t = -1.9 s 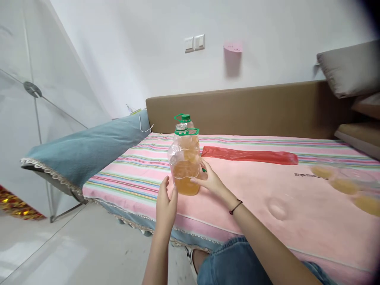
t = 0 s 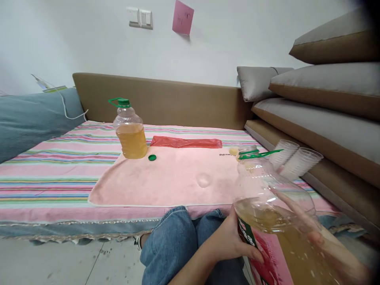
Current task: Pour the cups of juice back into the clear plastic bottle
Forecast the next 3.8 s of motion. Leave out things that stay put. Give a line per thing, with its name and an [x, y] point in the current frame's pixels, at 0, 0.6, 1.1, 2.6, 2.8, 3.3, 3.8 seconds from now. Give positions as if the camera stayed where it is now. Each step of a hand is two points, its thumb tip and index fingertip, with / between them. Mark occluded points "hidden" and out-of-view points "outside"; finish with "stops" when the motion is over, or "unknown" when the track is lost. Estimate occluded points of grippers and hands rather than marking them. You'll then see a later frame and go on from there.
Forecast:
large uncapped clear plastic juice bottle: [285, 226] [271, 229] [272, 232] [258, 226] [258, 226] [254, 220] [253, 220]
left hand: [272, 279]/[256, 202] [255, 255]/[249, 206] outside/[252, 213] [254, 266]/[249, 216] [254, 264]/[250, 216] [251, 258]/[250, 212] [250, 258]/[250, 213]
right hand: [309, 227]/[274, 193] [279, 213]/[262, 193] [277, 213]/[256, 196] [257, 203]/[243, 191] [256, 201]/[242, 191] [252, 197]/[239, 190] [251, 197]/[239, 192]

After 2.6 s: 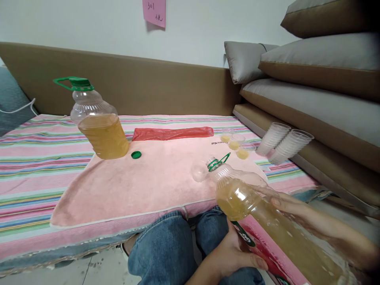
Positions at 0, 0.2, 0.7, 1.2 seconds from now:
large uncapped clear plastic juice bottle: [268, 224] [268, 224] [264, 218] [263, 218]
right hand: [266, 198]/[245, 185] [266, 198]/[245, 185] [260, 193]/[242, 185] [259, 193]/[241, 186]

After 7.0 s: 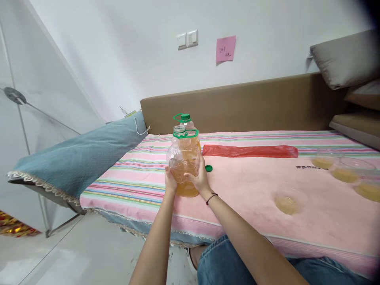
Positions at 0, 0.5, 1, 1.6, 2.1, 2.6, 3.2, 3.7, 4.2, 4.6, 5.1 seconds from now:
clear plastic cup: [288, 202] [288, 202] [288, 202] [285, 195] [296, 191] [355, 196] outside outside outside stops
left hand: [165, 164]/[179, 160] [166, 162]/[180, 162] [162, 161]/[160, 155] [270, 188]/[276, 188] [296, 193]/[296, 185] [353, 207]/[351, 189] [363, 248]/[374, 242] [355, 248]/[371, 240] [349, 244]/[369, 239] [348, 243]/[370, 239] [346, 244]/[376, 243]
right hand: [184, 172]/[198, 151] [183, 172]/[195, 150] [273, 153]/[284, 126] [303, 202]/[296, 189] [314, 196]/[310, 186] outside outside outside outside outside outside

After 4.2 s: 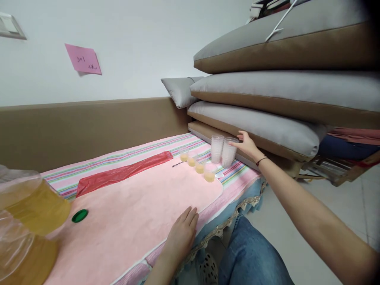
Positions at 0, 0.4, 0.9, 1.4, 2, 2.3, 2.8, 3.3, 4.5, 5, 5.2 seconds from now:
large uncapped clear plastic juice bottle: [21, 253] [21, 253] [21, 253] [21, 253] [21, 253] [21, 253] [21, 253] [21, 253] [90, 220] [201, 221] [206, 243]
clear plastic cup: hidden [230, 146] [233, 136] [181, 169] [159, 206] [155, 209] [154, 213] stops
left hand: [192, 228]/[199, 215] [192, 228]/[200, 215] [191, 230]/[201, 216] [162, 211]/[164, 201] [134, 226]/[136, 210] [129, 227]/[131, 211] [50, 270]/[65, 247] outside outside/[28, 244] outside/[155, 208] outside/[178, 212]
right hand: [228, 144]/[238, 132] [226, 145]/[232, 129] [229, 135]/[235, 116] [182, 175]/[175, 145] [154, 219]/[149, 184] [153, 213]/[150, 178] [156, 243]/[158, 233] outside/[29, 279] [91, 221]/[75, 221] [202, 224]/[188, 204] unknown

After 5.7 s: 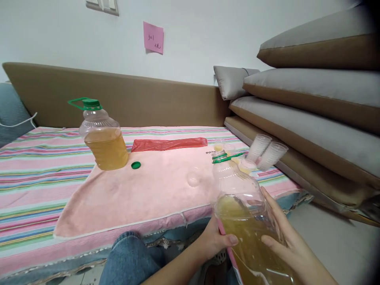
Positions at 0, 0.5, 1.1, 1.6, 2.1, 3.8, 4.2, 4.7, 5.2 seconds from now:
large uncapped clear plastic juice bottle: [249, 223] [247, 222] [240, 216] [244, 216] [238, 214] stops
left hand: [240, 242]/[248, 211] [238, 241]/[250, 219] [229, 228]/[239, 205] unknown
right hand: [259, 230]/[262, 192] [254, 222]/[251, 188] [244, 208]/[240, 182] [249, 207]/[244, 182] [247, 207]/[241, 182] stops

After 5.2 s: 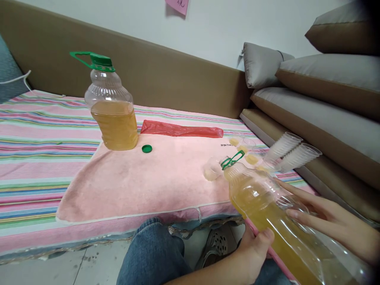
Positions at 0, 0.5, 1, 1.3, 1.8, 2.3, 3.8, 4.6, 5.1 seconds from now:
large uncapped clear plastic juice bottle: [279, 221] [279, 220] [279, 220] [279, 220] [280, 220] [279, 220] [186, 170] [99, 139] [95, 140]
left hand: [270, 234]/[277, 212] [270, 232]/[277, 212] [268, 230]/[275, 209] [269, 230]/[275, 212] [268, 231]/[274, 209] [269, 231]/[277, 213] [170, 217]/[165, 168] [80, 158]/[61, 141] [91, 155]/[57, 137]
right hand: [287, 210]/[273, 183] [286, 209]/[274, 181] [286, 209]/[274, 181] [287, 210]/[274, 182] [287, 209]/[274, 182] [285, 208]/[273, 180] [185, 202]/[211, 144] [95, 161]/[130, 124] [116, 158]/[142, 124]

